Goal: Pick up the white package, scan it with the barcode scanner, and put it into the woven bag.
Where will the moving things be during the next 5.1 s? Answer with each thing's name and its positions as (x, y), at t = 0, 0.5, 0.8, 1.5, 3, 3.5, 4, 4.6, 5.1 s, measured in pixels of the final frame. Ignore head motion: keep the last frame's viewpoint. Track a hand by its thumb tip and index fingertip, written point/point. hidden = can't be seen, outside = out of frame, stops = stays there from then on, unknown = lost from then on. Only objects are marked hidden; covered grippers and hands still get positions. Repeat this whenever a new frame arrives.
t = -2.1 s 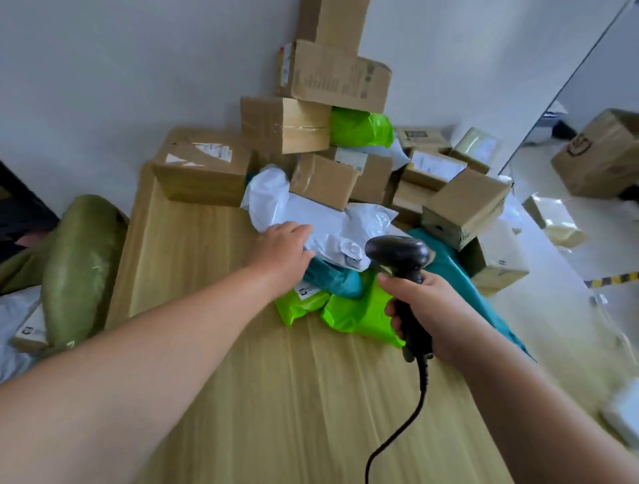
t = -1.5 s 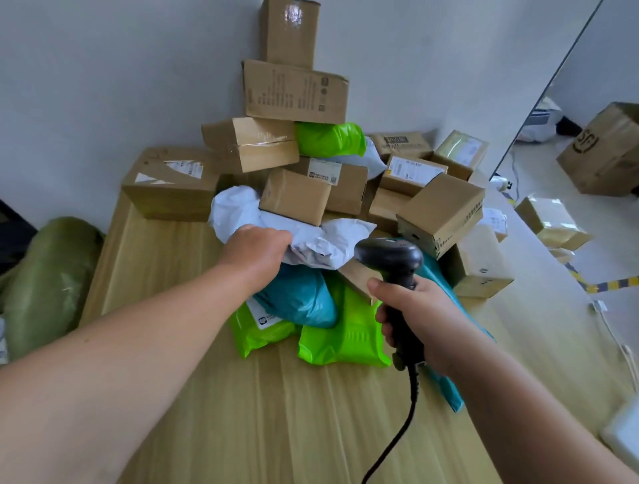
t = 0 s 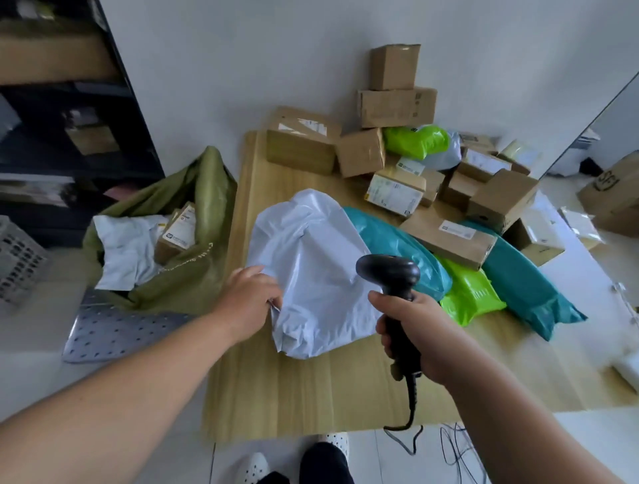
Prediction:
black barcode scanner: (395, 301) (355, 308) (367, 310) (416, 260) (409, 255) (353, 185) (273, 111) (220, 97) (191, 128)
white plastic mailer package: (312, 271) (309, 274) (310, 273) (302, 211) (330, 274) (281, 167) (184, 131) (148, 135) (62, 104)
left hand: (266, 297)/(285, 301) (286, 317)/(266, 284) (285, 309)/(254, 288) (271, 211)/(268, 204) (324, 248)/(298, 235) (266, 178)/(262, 170) (171, 143)/(165, 138) (136, 146)/(130, 143) (52, 123)/(48, 121)
right hand: (367, 296)/(383, 308) (331, 306)/(344, 316) (343, 307)/(355, 317) (383, 254)/(398, 267) (386, 242)/(389, 257) (327, 168)/(332, 187) (234, 94)/(256, 121) (176, 77)/(204, 112) (161, 119)/(172, 139)

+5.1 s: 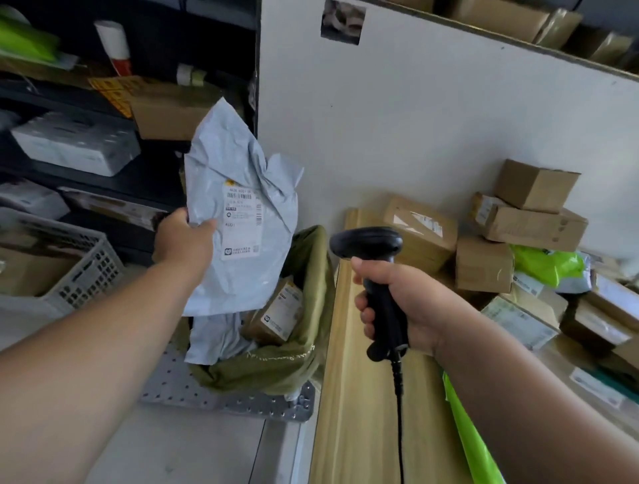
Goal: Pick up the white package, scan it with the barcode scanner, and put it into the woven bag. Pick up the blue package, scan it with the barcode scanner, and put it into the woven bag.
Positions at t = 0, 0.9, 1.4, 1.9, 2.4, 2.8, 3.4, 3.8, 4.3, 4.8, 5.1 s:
black barcode scanner: (377, 281) (379, 290) (286, 273) (245, 284) (248, 288) (251, 280) (261, 272) (268, 273) (282, 276) (327, 302) (458, 380)
white plastic mailer package: (238, 215) (252, 244) (237, 299) (229, 296) (233, 298) (231, 292) (232, 278) (230, 279) (252, 306) (257, 291) (257, 291)
olive green woven bag: (265, 319) (265, 319) (265, 319) (265, 319) (287, 303) (261, 296) (263, 300) (258, 291) stops
left hand: (213, 218)/(209, 215) (231, 230)/(228, 221) (229, 274)/(208, 272) (188, 283)/(178, 272) (190, 284)/(185, 297) (181, 251)/(176, 263) (191, 237)/(182, 253) (229, 273)/(239, 246) (256, 334)/(261, 309) (282, 288)/(286, 270) (384, 326)/(383, 299)
right hand: (347, 266)/(351, 285) (356, 279)/(357, 290) (263, 277)/(272, 278) (232, 291)/(240, 290) (234, 297)/(242, 299) (236, 289)/(243, 291) (244, 280)/(251, 282) (249, 280)/(257, 281) (266, 282)/(273, 279) (305, 305)/(312, 305) (425, 371)/(437, 377)

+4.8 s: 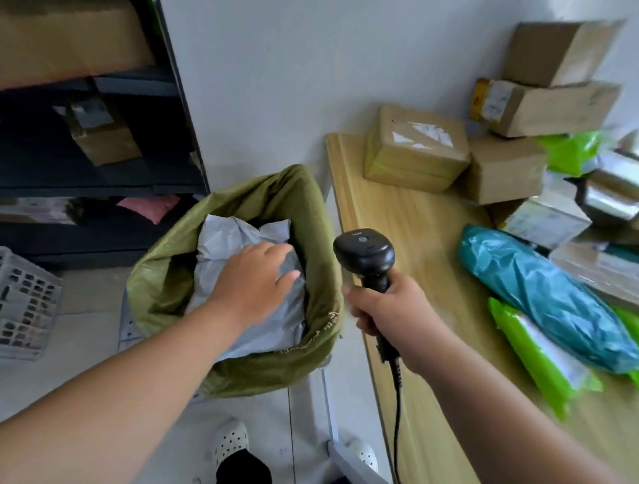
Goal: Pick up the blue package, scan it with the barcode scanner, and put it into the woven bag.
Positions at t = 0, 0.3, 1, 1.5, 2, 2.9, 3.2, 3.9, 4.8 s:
black barcode scanner: (371, 276) (580, 336) outside outside outside outside outside outside outside
teal blue mailer package: (547, 297) (547, 297) (532, 290) (533, 270) (571, 263) (585, 235) (591, 248) (631, 370) (483, 253)
left hand: (295, 268)/(289, 241) (450, 284)/(433, 249) (586, 349)/(588, 298) (582, 296)/(582, 288) outside (591, 220)/(622, 212) (574, 254)/(493, 265) outside/(610, 327) (486, 259)/(475, 231)
right hand: (343, 288)/(352, 285) (536, 336)/(551, 339) outside outside outside outside outside outside outside

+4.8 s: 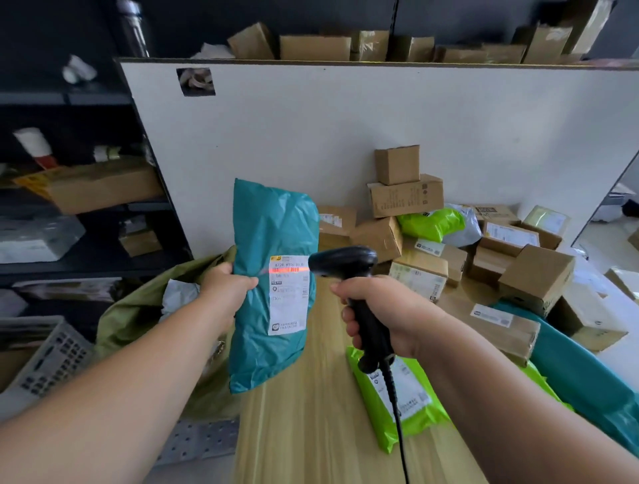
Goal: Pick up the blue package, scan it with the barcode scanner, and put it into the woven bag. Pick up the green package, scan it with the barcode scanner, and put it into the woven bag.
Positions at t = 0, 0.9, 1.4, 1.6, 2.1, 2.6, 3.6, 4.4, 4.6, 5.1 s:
black barcode scanner: (357, 297) (214, 250) (204, 262) (208, 272) (215, 294) (295, 311) (442, 360) (364, 270) (344, 264) (300, 265)
teal blue mailer package: (274, 282) (156, 259) (150, 275) (164, 308) (181, 324) (186, 311) stops
green mailer package: (399, 394) (399, 394) (399, 394) (399, 394) (399, 394) (399, 394) (378, 362) (257, 278) (252, 276) (218, 278)
left hand: (257, 281)/(256, 266) (150, 264)/(149, 254) (139, 274)/(146, 269) (156, 288)/(155, 290) (195, 337)/(194, 318) (254, 313)/(252, 293) (388, 371)/(383, 365) (255, 290)/(250, 278) (249, 287)/(242, 274) (214, 285)/(210, 275)
right hand: (329, 291)/(346, 302) (189, 246)/(199, 257) (180, 256)/(190, 266) (187, 269)/(196, 277) (196, 292)/(206, 298) (274, 310)/(285, 315) (420, 364)/(425, 356) (332, 266)/(348, 275) (311, 261)/(329, 270) (269, 260)/(280, 268)

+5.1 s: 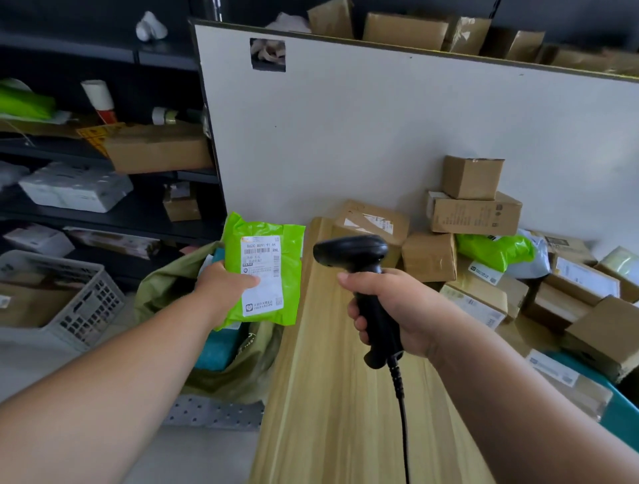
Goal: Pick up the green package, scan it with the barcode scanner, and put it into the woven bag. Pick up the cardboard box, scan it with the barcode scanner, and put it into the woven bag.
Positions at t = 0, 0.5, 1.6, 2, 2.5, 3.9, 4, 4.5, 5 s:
black barcode scanner: (366, 289) (275, 288) (252, 305) (304, 324) (604, 461) outside (635, 404) (525, 336) (513, 313)
green mailer package: (262, 271) (190, 293) (222, 326) (217, 332) stops
flat cardboard box: (559, 379) (559, 379) (559, 379) (559, 379) (559, 379) (495, 370) (487, 349) (461, 322) (455, 298)
left hand: (259, 282)/(256, 270) (188, 297)/(183, 293) (231, 346)/(232, 319) (254, 336)/(254, 306) (472, 410)/(465, 360) (492, 384)/(488, 371) (471, 373)/(478, 362) (438, 309)/(462, 298) (423, 299)/(414, 318)
right hand: (334, 278)/(342, 288) (249, 283)/(259, 290) (234, 305)/(243, 309) (281, 322)/(289, 325) (561, 449)/(579, 461) (605, 409)/(614, 414) (596, 392)/(605, 395) (490, 318)/(485, 320) (473, 305)/(487, 294)

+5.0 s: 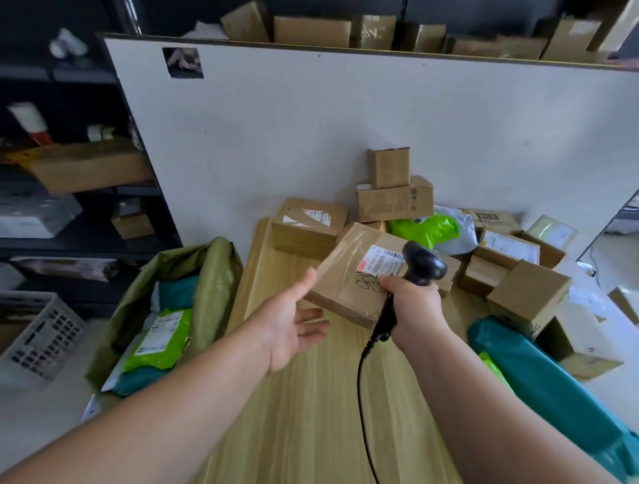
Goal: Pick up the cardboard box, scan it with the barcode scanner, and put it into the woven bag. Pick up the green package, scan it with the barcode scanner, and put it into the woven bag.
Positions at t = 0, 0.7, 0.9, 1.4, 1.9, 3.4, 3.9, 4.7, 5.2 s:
black barcode scanner: (411, 281) (337, 298) (304, 293) (220, 279) (183, 294) (530, 400) (555, 421) (452, 369) (384, 334)
flat cardboard box: (361, 274) (242, 262) (215, 264) (151, 267) (116, 315) (165, 342) stops
green mailer package: (494, 369) (494, 369) (494, 369) (494, 369) (494, 369) (494, 369) (505, 409) (402, 364) (301, 331)
left hand: (320, 277)/(318, 296) (207, 266)/(199, 246) (177, 265)/(170, 243) (114, 270)/(105, 249) (98, 324)/(85, 316) (424, 366)/(406, 318) (497, 429)/(474, 378) (399, 389)/(402, 344) (292, 310)/(282, 303)
right hand: (376, 278)/(391, 267) (310, 291)/(317, 298) (275, 286)/(289, 299) (187, 274)/(206, 284) (153, 290)/(173, 298) (495, 389)/(511, 402) (529, 410)/(533, 413) (431, 359)/(427, 355) (357, 322)/(364, 328)

